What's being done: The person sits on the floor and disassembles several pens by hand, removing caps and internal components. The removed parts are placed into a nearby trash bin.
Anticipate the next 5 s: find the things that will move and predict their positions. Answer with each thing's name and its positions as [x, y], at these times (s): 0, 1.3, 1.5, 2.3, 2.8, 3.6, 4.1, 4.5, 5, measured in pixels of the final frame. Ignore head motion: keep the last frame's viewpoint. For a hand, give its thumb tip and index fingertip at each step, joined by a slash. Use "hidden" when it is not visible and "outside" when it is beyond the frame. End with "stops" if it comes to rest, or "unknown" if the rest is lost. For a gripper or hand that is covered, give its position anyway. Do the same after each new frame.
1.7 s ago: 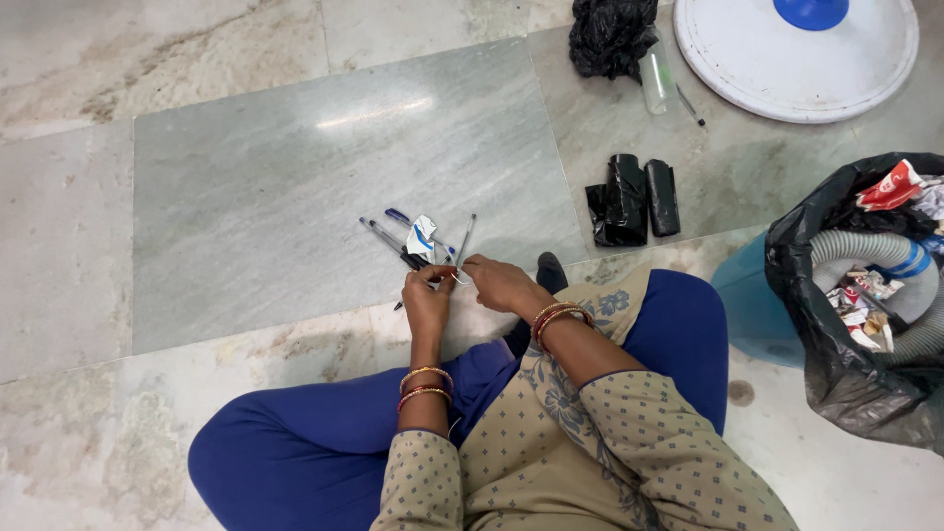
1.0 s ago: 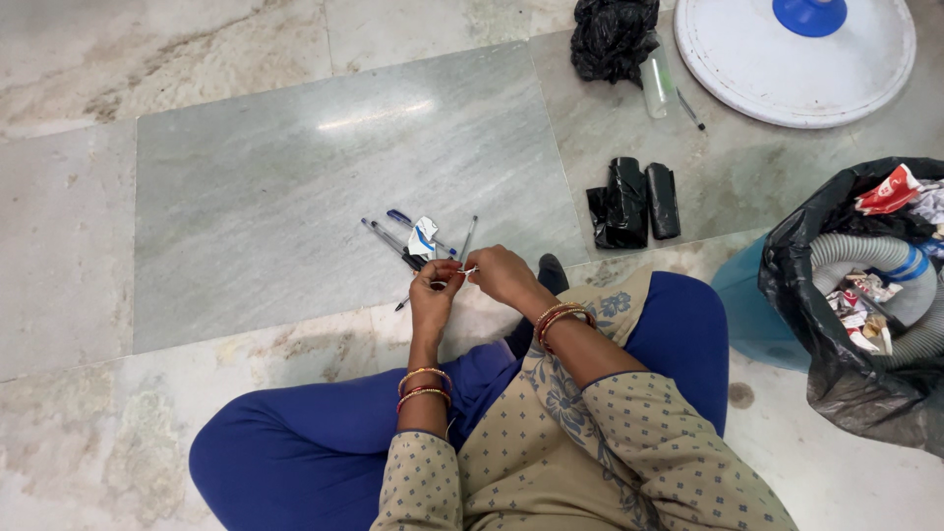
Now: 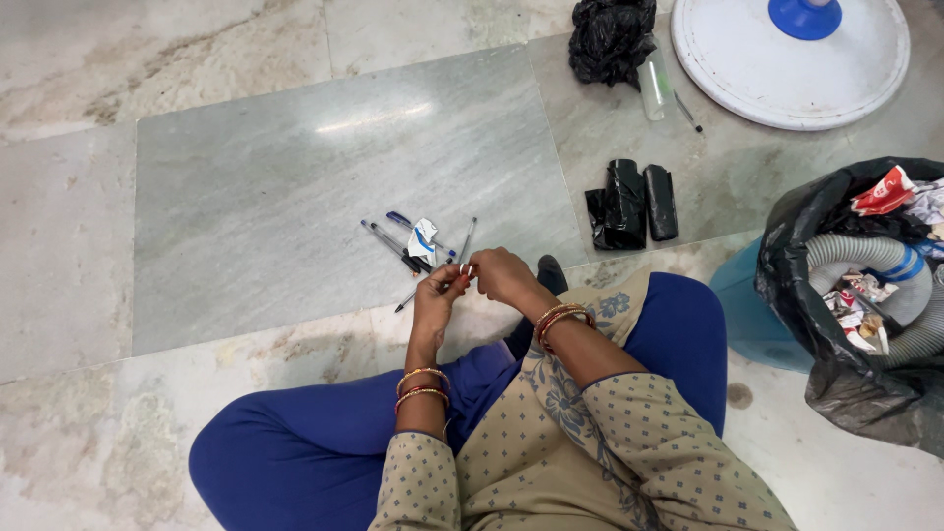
thin white cord: [466, 270] [462, 262] [466, 264] [457, 261] [454, 263] [458, 265] [510, 256] [630, 198] [842, 226]
left hand: [468, 277]/[472, 270] [464, 270]/[458, 267] [467, 270]/[463, 271] [455, 265]/[463, 263] [454, 267]/[461, 269] [466, 274]/[465, 277] [519, 256]/[515, 260] [635, 204]/[631, 203] [845, 284]/[850, 218]
right hand: [485, 282]/[479, 278] [480, 250]/[474, 246] [466, 250]/[473, 247] [463, 265]/[457, 256] [460, 265]/[466, 262] [474, 274]/[459, 263] [535, 255]/[527, 248] [650, 195]/[646, 190] [846, 228]/[851, 219]

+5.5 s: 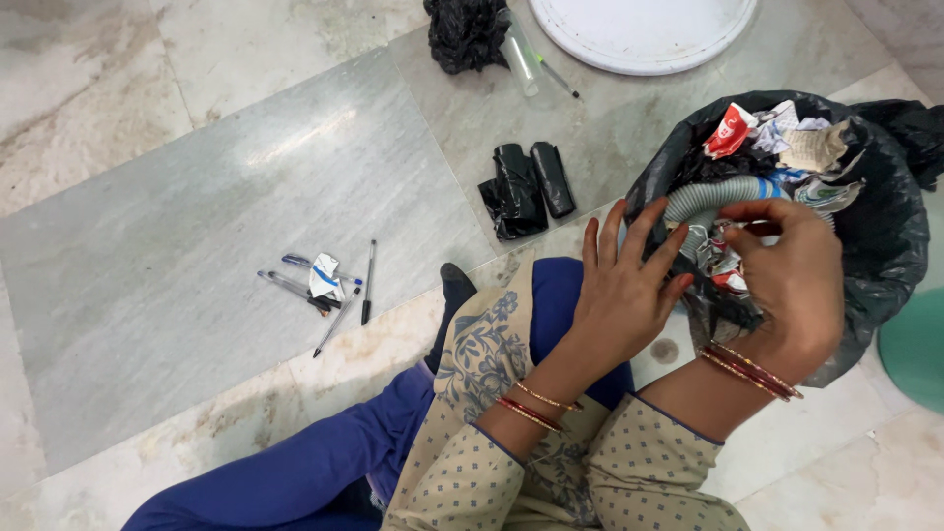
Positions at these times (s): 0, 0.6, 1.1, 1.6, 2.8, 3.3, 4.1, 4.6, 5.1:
clear pen with black cap: [369, 282] [369, 282] [369, 282] [369, 283] [389, 290] [391, 289] [391, 288] [375, 277] [393, 256]
left hand: [689, 282]/[685, 229] [510, 251]/[498, 221] [347, 298]/[347, 289] [363, 322]/[358, 311] [367, 332]/[357, 316] [364, 335]/[351, 320] [357, 328]/[354, 319] [343, 322]/[338, 309] [371, 310]/[352, 291]
right hand: [727, 230]/[731, 212] [496, 194]/[492, 183] [381, 255]/[379, 248] [363, 282]/[365, 278] [426, 256]/[411, 240] [429, 262]/[413, 238] [427, 264]/[411, 241] [417, 259]/[399, 236] [428, 239]/[423, 207]

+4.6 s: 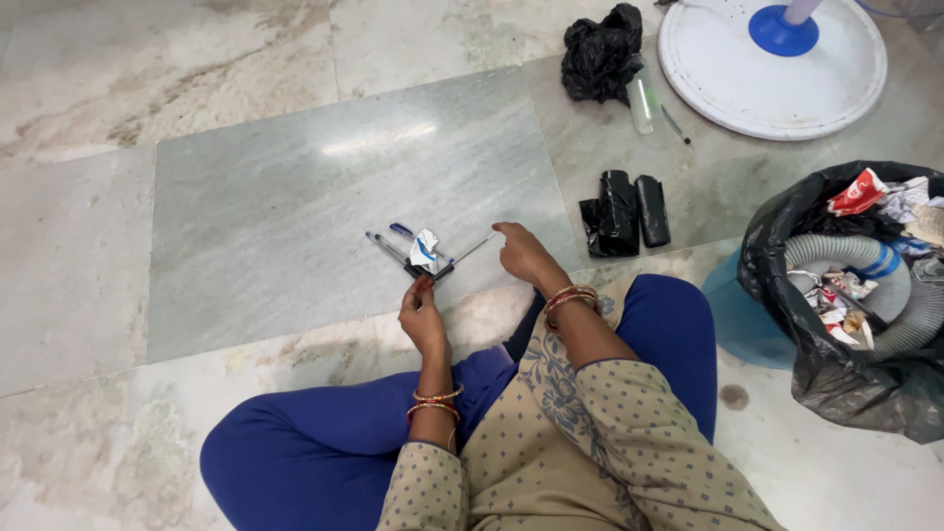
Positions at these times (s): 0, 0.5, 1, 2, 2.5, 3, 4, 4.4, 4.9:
clear pen with black cap: [463, 257] [497, 236] [582, 205] [900, 247] [850, 295] stops
left hand: [428, 289]/[425, 277] [471, 277]/[456, 257] [555, 273]/[532, 234] [867, 298]/[833, 218] [860, 300]/[828, 224] [759, 252]/[732, 201] [441, 256]/[437, 237] [393, 280]/[389, 268] [370, 299]/[372, 299]
right hand: [509, 247]/[496, 224] [539, 225]/[539, 198] [643, 181]/[650, 157] outside outside [873, 186]/[900, 177] [511, 222]/[504, 217] [472, 255]/[467, 253] [471, 268]/[461, 263]

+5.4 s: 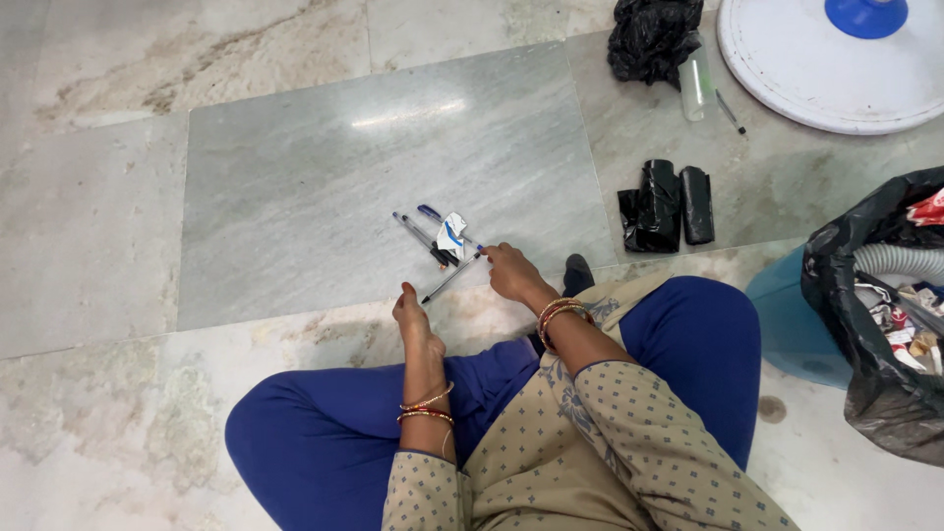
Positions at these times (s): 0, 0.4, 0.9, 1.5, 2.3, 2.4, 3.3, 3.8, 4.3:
clear uncapped pen: [451, 277] [451, 277] [450, 277] [451, 273] [453, 266] [454, 262] [564, 217] [787, 192] outside
left hand: [405, 284]/[407, 295] [403, 284]/[407, 296] [399, 283]/[403, 296] [400, 278]/[397, 292] [396, 277]/[399, 283] [394, 278]/[399, 281] [475, 276]/[480, 248] [656, 253]/[641, 210] [882, 283]/[867, 229]
right hand: [494, 271]/[484, 251] [498, 274]/[482, 249] [498, 274]/[481, 247] [501, 270]/[482, 247] [494, 261]/[486, 242] [492, 259]/[492, 240] [601, 216]/[618, 188] [829, 196]/[855, 178] outside

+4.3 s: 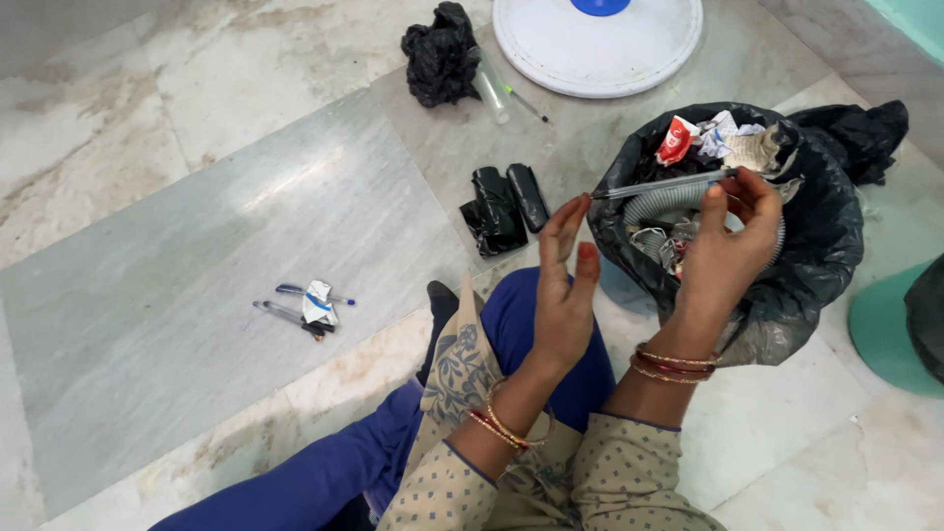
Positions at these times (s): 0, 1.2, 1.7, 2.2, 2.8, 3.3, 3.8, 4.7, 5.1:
clear uncapped pen: [664, 184] hidden [670, 246] [670, 246] [670, 246] hidden hidden hidden hidden
left hand: [592, 245]/[578, 202] [524, 237]/[537, 217] [378, 278]/[393, 259] [279, 323]/[290, 309] [283, 328]/[293, 322] [301, 314]/[309, 308] [311, 312]/[313, 309] [306, 326]/[301, 316] [315, 327]/[303, 319]
right hand: [711, 188]/[737, 172] [624, 175]/[642, 151] [433, 235]/[439, 209] [352, 306]/[348, 289] [309, 312]/[304, 303] [350, 316]/[341, 305] [348, 323]/[336, 306] [335, 322]/[335, 315] [330, 323]/[333, 315]

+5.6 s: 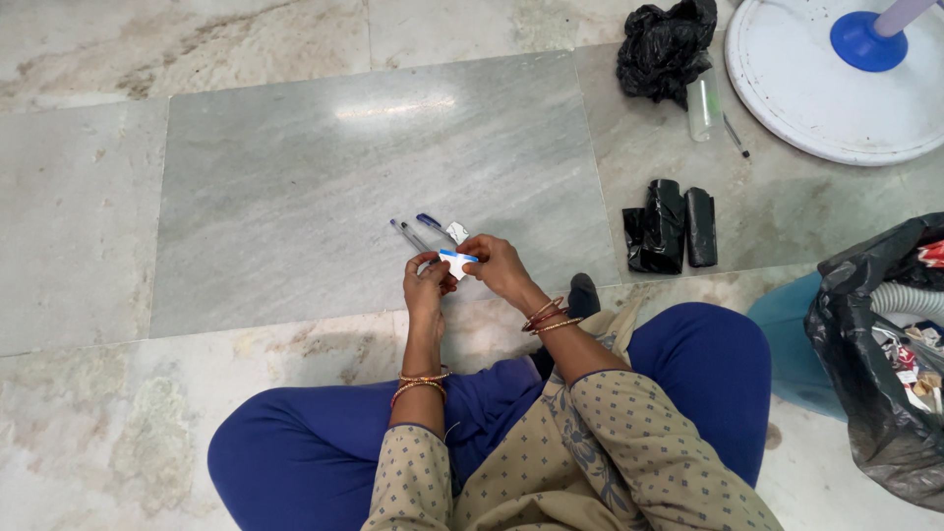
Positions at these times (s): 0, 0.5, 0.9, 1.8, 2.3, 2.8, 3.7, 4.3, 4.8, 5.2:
left hand: [446, 264]/[435, 254] [448, 260]/[445, 252] [459, 260]/[456, 253] [457, 259]/[451, 255] [469, 270]/[459, 244] [469, 270]/[463, 243] [469, 267]/[466, 253] [461, 265]/[456, 258] stops
right hand: [464, 269]/[460, 252] [464, 260]/[461, 255] [464, 259]/[460, 253] [465, 251]/[464, 249] [473, 244]/[474, 239] [475, 246]/[473, 240] [476, 249]/[469, 244] [464, 262]/[467, 254] stops

